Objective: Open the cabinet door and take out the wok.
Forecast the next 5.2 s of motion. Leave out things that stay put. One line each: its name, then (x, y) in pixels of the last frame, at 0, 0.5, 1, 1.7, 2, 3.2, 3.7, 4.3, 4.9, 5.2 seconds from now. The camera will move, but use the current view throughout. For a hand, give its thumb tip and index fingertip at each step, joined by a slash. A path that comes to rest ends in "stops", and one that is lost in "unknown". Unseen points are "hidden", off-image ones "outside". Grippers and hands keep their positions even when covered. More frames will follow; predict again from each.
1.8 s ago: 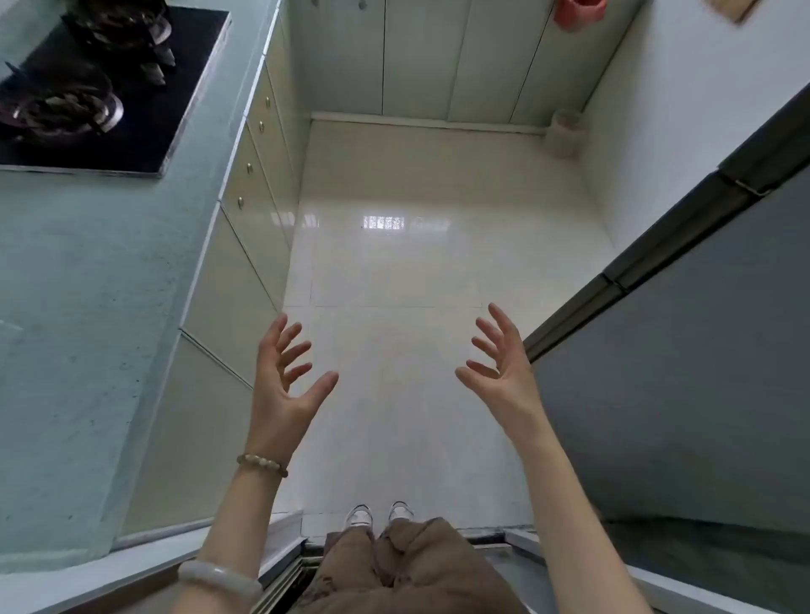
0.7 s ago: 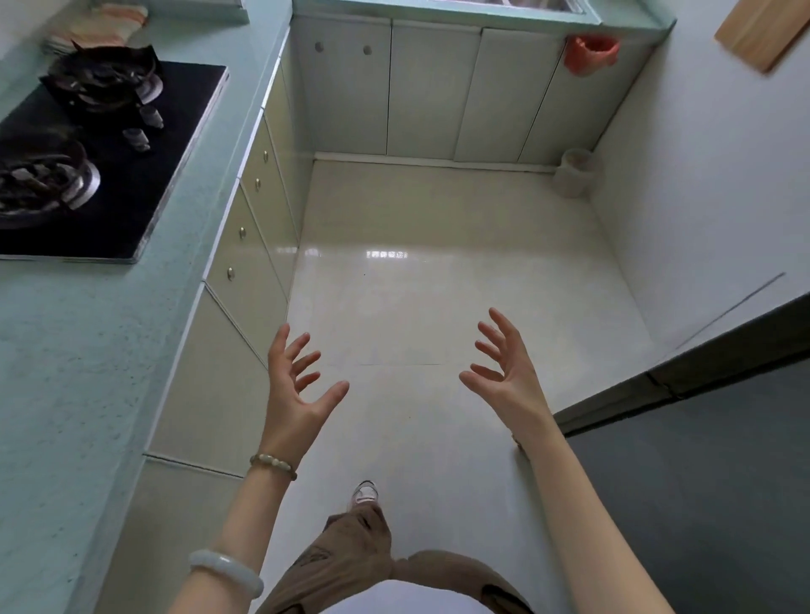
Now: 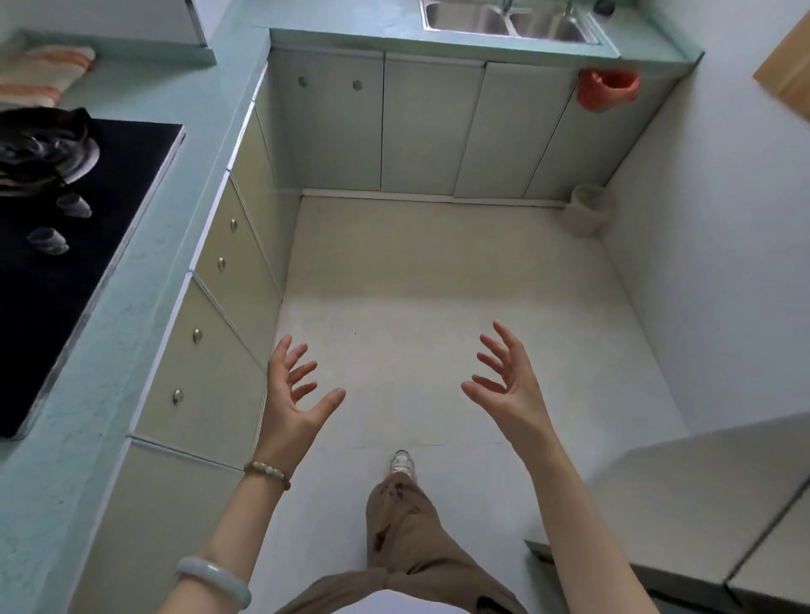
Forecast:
left hand: (344, 391)/(295, 332) (386, 226)/(345, 188) (377, 133)/(348, 100) (385, 67)/(356, 44) (386, 40)/(353, 30) (329, 34)/(298, 45) (376, 53)/(354, 60) (339, 134)/(316, 140) (329, 174)/(306, 180) (308, 140)/(283, 143)
right hand: (465, 383)/(492, 321) (475, 222)/(492, 176) (453, 127)/(466, 92) (439, 54)/(442, 26) (426, 31)/(419, 4) (336, 18)/(309, 6) (372, 28)/(347, 12) (337, 115)/(316, 101) (329, 153)/(309, 140) (311, 130)/(293, 110)

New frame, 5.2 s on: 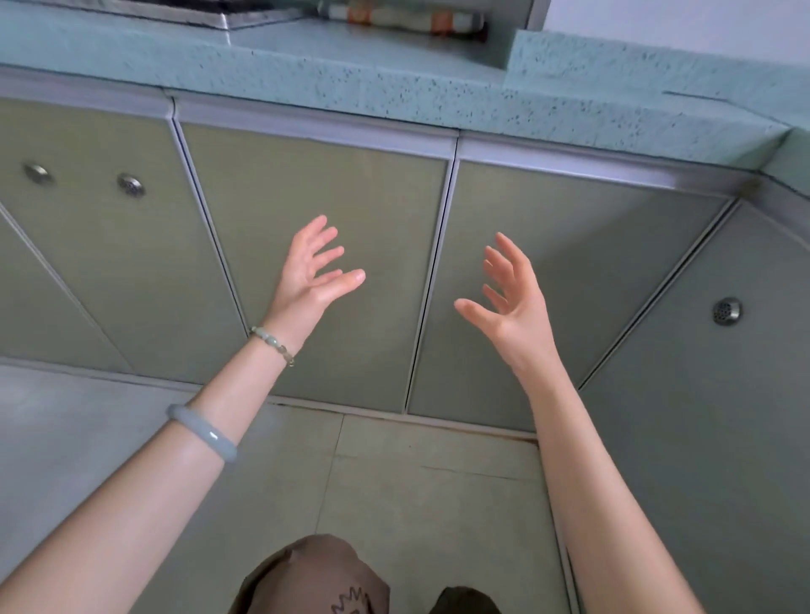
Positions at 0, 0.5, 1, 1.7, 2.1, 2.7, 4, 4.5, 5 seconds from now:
olive-green cabinet door: (332, 266) (332, 266) (332, 292) (243, 367) (169, 368) (151, 363) (160, 316) stops
gray-green cabinet door: (557, 279) (557, 279) (557, 279) (557, 279) (557, 279) (557, 279) (530, 325) (556, 355) (615, 394)
left hand: (365, 276)/(332, 219) (430, 167)/(410, 145) (419, 155)/(429, 139) (118, 219)/(135, 226) outside outside (456, 303)/(440, 297) (525, 402)/(511, 403) (696, 509)/(683, 527)
right hand: (456, 304)/(493, 238) (482, 176)/(521, 90) (486, 205)/(513, 124) (305, 255)/(187, 197) (86, 267)/outside (27, 259)/outside (453, 248)/(456, 246) (510, 361)/(518, 356) (773, 466)/(747, 484)

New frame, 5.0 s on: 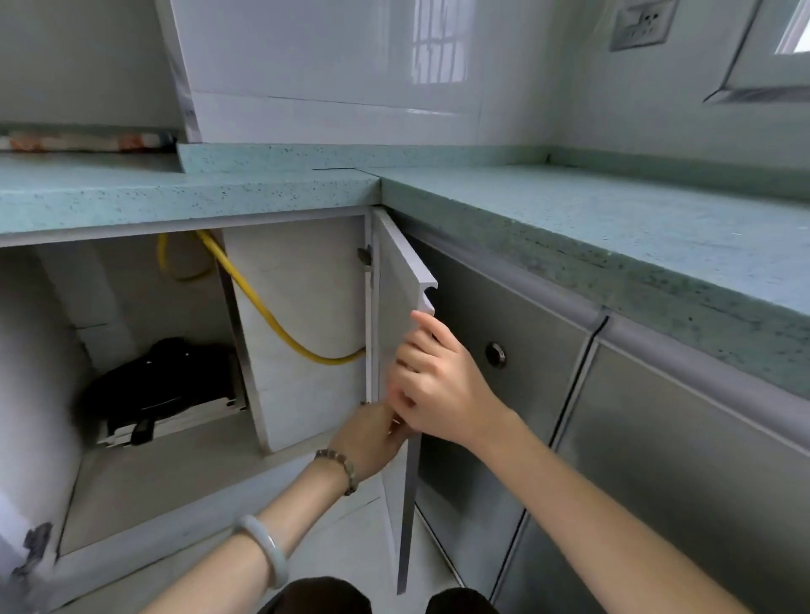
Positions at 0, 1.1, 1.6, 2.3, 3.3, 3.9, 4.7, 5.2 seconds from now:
black wok: (162, 384) (162, 384) (162, 384) (162, 384) (142, 383) (115, 372) (8, 335) outside
gray-green cabinet door: (399, 380) (406, 395) stops
left hand: (418, 417)/(412, 432) (334, 430)/(324, 417) (19, 483)/(54, 495) (98, 412)/(114, 430) (163, 414)/(167, 415) (170, 424)/(172, 420) (224, 445)/(230, 429) (204, 296)/(167, 238)
right hand: (402, 359)/(406, 379) (358, 398)/(358, 367) (188, 425)/(208, 405) (138, 407)/(164, 403) (133, 439)/(151, 430) (166, 450)/(164, 453) (255, 483)/(270, 465) unknown

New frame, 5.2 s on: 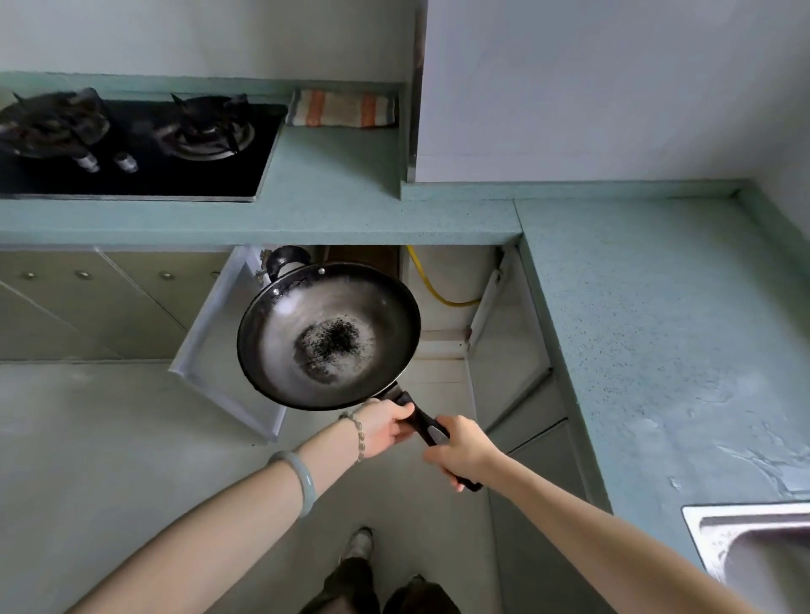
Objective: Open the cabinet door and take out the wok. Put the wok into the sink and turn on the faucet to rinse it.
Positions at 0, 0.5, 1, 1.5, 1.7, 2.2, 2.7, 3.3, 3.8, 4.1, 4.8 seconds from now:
black wok: (329, 337) (383, 283) (530, 279) (662, 301) (676, 309) (672, 304) (677, 302) (658, 304) (649, 306) (652, 303) (732, 397)
left hand: (414, 412)/(411, 403) (458, 400)/(457, 393) (547, 420)/(547, 409) (640, 427)/(644, 423) (644, 427)/(647, 423) (642, 424)/(639, 419) (644, 364)/(617, 365) (698, 223)/(673, 226) (715, 249)/(682, 252) (709, 250)/(686, 249) (792, 322)/(782, 317)
right hand: (435, 456)/(438, 444) (466, 459)/(472, 448) (527, 461)/(539, 461) (618, 450)/(630, 451) (628, 447)/(633, 447) (618, 435)/(625, 437) (648, 426)/(669, 424) (657, 378)/(664, 416) (614, 396)/(663, 421) (632, 414)/(645, 411) (722, 598)/(734, 588)

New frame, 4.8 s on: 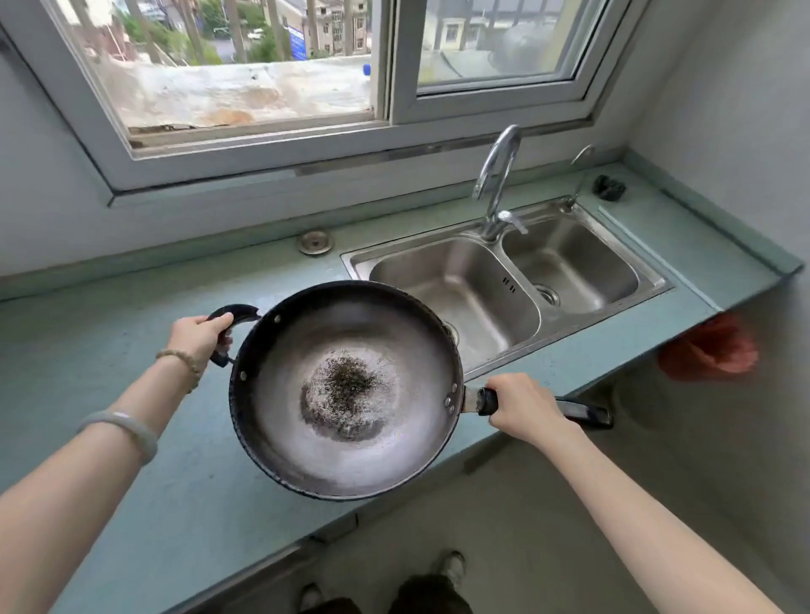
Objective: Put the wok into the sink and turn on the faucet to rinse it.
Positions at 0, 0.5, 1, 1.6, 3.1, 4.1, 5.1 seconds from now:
black wok: (346, 389) (477, 331) (468, 288) (453, 298) (449, 304) (448, 303) (454, 293)
left hand: (230, 319)/(228, 328) (364, 286)/(358, 283) (381, 255)/(368, 250) (375, 266)/(363, 264) (376, 272)/(360, 257) (382, 272)/(359, 258) (372, 260)/(361, 263)
right hand: (506, 410)/(498, 403) (611, 352)/(601, 336) (579, 308)/(568, 299) (535, 326)/(534, 310) (509, 222)/(511, 228) (451, 237)/(448, 235) (540, 321)/(535, 314)

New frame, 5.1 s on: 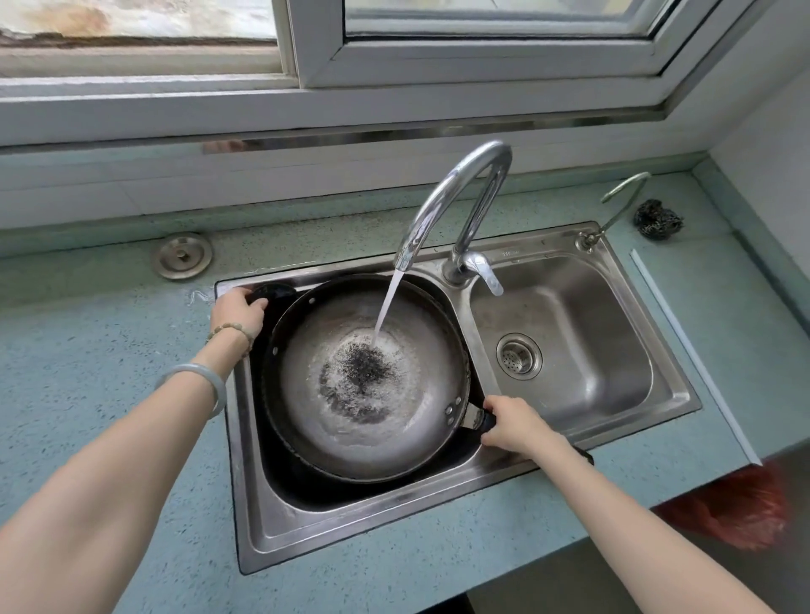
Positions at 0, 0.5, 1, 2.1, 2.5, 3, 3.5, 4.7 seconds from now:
black wok: (366, 377) (375, 365) (370, 371) (365, 359) (369, 383) (375, 353) (370, 379) (379, 330)
left hand: (263, 299)/(253, 295) (252, 310)/(244, 320) (262, 284)/(253, 279) (246, 266)/(238, 265) (240, 328)/(235, 343) (248, 280)/(238, 276) (239, 325)/(231, 332) (239, 333)/(233, 317)
right hand: (484, 441)/(483, 422) (527, 392)/(530, 387) (492, 437)/(500, 415) (485, 426)/(488, 397) (512, 405)/(503, 377) (502, 411)/(497, 383) (515, 400)/(504, 374) (521, 395)/(525, 383)

